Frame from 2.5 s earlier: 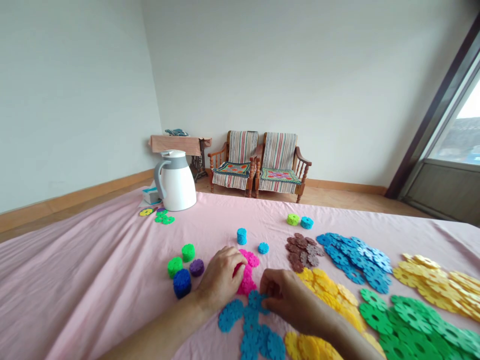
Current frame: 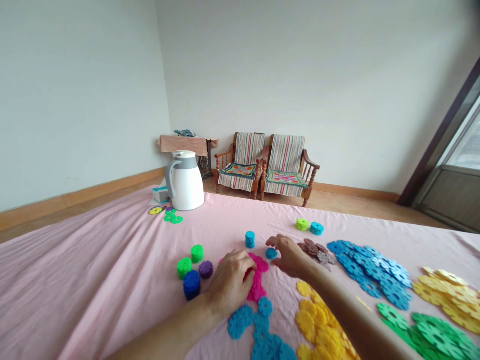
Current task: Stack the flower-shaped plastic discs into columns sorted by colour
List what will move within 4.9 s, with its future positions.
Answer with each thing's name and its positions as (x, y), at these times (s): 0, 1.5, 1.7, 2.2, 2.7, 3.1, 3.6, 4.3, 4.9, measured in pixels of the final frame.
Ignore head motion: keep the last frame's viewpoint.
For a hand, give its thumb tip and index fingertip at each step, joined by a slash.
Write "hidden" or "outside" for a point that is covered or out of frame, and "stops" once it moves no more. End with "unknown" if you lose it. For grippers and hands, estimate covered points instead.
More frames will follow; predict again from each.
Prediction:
small blue flower disc: (265, 306) (276, 301) (277, 303) (272, 284) (269, 280) (282, 242) (284, 247) (280, 246) (271, 249)
left hand: (252, 271)/(261, 274) (253, 270)/(262, 272) (259, 277)/(267, 280) (268, 280)/(266, 290) (267, 268)/(265, 282) (255, 264)/(266, 243) (256, 262)/(266, 238) (255, 264)/(269, 237) (248, 247)/(256, 232)
right hand: (275, 261)/(266, 247) (280, 310)/(272, 295) (287, 313)/(277, 302) (275, 291)/(270, 282) (271, 290)/(265, 276) (281, 247)/(282, 241) (282, 252)/(282, 246) (279, 250)/(279, 243) (271, 254)/(270, 247)

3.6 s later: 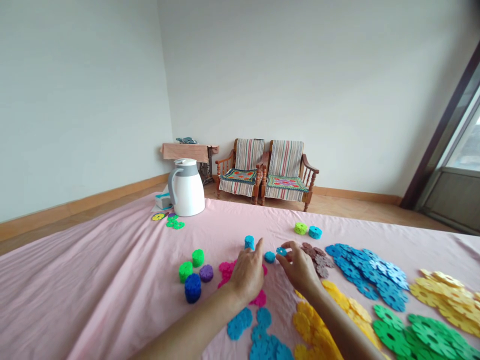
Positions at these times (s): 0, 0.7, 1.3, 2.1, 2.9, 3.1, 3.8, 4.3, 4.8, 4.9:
small blue flower disc: (282, 251) (278, 249) (269, 253) (269, 254) (269, 254) (269, 254) (269, 254) hidden hidden hidden
small blue flower disc: (263, 317) (263, 317) (263, 317) (263, 317) (263, 317) (268, 317) (275, 271) (271, 252) stops
left hand: (255, 266)/(264, 242) (254, 268)/(267, 241) (247, 251)/(255, 236) (247, 250)/(254, 237) (247, 250)/(255, 238) (248, 251)/(256, 240) (282, 284)/(284, 267) (275, 258)/(275, 250) stops
right hand: (280, 255)/(281, 250) (277, 254)/(277, 247) (270, 258)/(269, 251) (281, 289)/(274, 286) (280, 331)/(266, 317) (280, 332)/(268, 319) (277, 269)/(283, 270) (289, 264)/(288, 269) stops

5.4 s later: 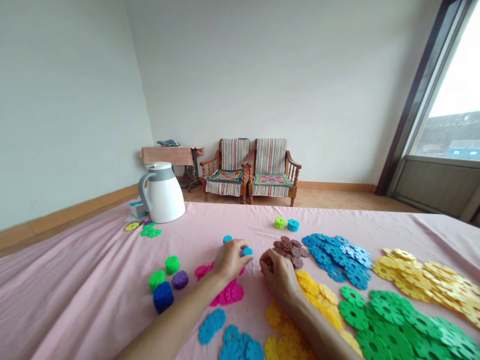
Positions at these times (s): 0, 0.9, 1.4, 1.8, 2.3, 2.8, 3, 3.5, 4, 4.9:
small blue flower disc: hidden (230, 354) (238, 326) (244, 277) (247, 250) (247, 251) (248, 251) (248, 251) (248, 251) hidden
small blue flower disc: hidden hidden hidden (240, 321) (240, 321) (240, 321) (240, 321) (241, 320) (244, 276) (247, 251)
left hand: (252, 257)/(251, 251) outside/(243, 347) (239, 344)/(246, 333) (243, 284)/(254, 273) (247, 254)/(252, 250) (249, 256)/(252, 254) (249, 256)/(252, 249) (237, 334)/(250, 315) (243, 284)/(248, 274) (247, 253)/(248, 248)

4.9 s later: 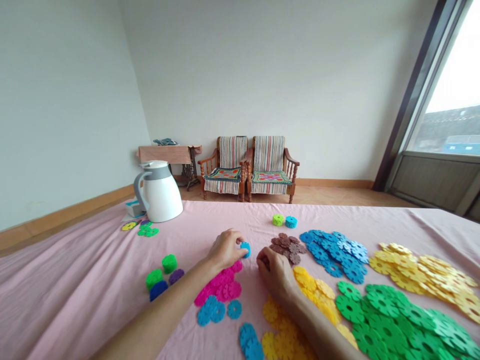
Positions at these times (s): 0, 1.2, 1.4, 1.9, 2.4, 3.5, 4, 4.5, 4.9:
small blue flower disc: (253, 351) (255, 351) (254, 324) (245, 248) (245, 248) (245, 247) hidden hidden hidden
small blue flower disc: (247, 333) (247, 333) (247, 333) (247, 333) (247, 333) (249, 337) (244, 247) stops
left hand: (244, 251)/(245, 246) outside/(264, 349) (250, 334)/(259, 317) (244, 251)/(246, 247) (245, 251)/(246, 247) (243, 357)/(255, 339) (242, 249)/(243, 244) stops

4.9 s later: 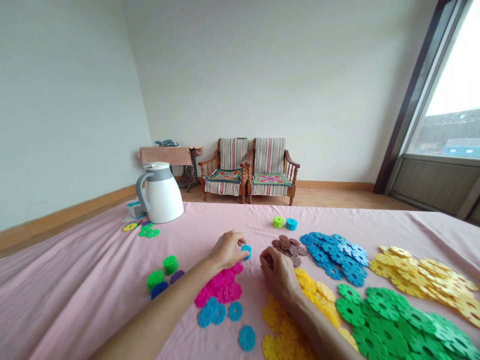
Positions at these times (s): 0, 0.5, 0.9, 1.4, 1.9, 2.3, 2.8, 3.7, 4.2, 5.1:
small blue flower disc: (235, 311) (235, 311) (235, 311) (235, 311) (235, 311) (235, 311) (233, 313) (244, 249) stops
left hand: (246, 253)/(247, 246) (236, 258)/(241, 262) (236, 258)/(240, 265) (235, 258)/(241, 264) (235, 258)/(243, 262) (233, 261)/(239, 264) (231, 328)/(237, 316) (242, 253)/(246, 248) (245, 254)/(248, 249) (224, 242)/(233, 229)
right hand: (266, 260)/(262, 265) (265, 257)/(255, 252) (262, 256)/(252, 253) (261, 258)/(252, 256) (260, 261)/(252, 264) (266, 261)/(256, 261) (274, 263)/(265, 264) stops

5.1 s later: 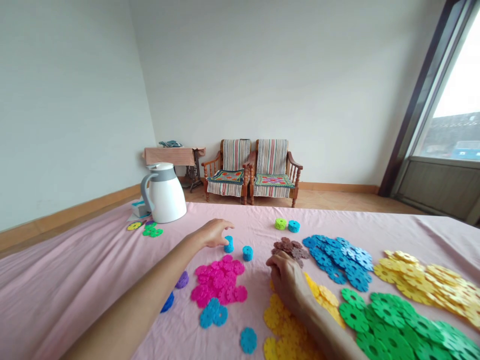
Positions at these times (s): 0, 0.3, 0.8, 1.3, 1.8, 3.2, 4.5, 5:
small blue flower disc: (206, 318) (206, 318) (206, 318) (206, 318) (208, 314) (235, 257) (248, 249) (251, 251)
left hand: (226, 243)/(235, 230) (230, 254)/(236, 241) (228, 252)/(234, 244) (219, 288)/(223, 283) (200, 328)/(210, 315) (236, 264)/(240, 257) (249, 260)/(252, 248) (255, 261)/(252, 255)

